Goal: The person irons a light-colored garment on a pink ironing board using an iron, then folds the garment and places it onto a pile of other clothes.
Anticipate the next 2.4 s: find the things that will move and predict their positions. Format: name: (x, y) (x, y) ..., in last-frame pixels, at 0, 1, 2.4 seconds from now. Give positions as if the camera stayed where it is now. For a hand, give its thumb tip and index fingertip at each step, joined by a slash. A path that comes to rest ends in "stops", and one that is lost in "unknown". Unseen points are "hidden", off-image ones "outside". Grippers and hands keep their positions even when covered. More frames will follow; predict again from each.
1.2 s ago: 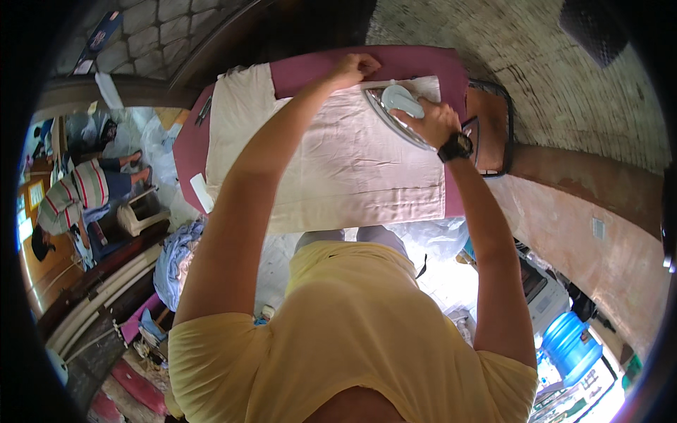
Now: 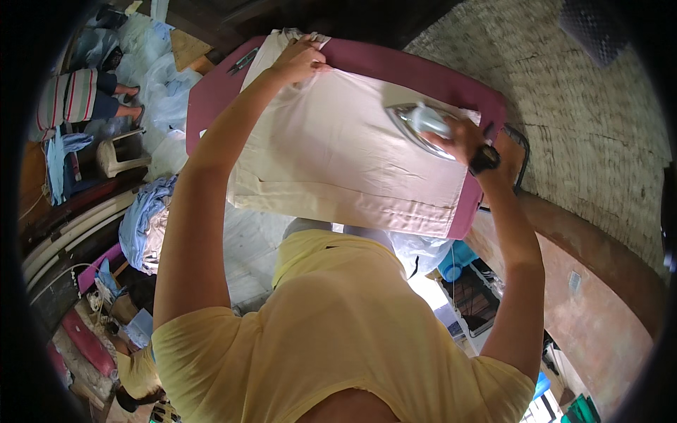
white and light blue clothes iron: (425, 128) (507, 181) (511, 188)
left hand: (325, 71)/(314, 68) (325, 64)/(323, 60) (389, 126)/(403, 105)
right hand: (425, 136)/(440, 121) (519, 161)/(519, 177) (425, 133)/(440, 114)

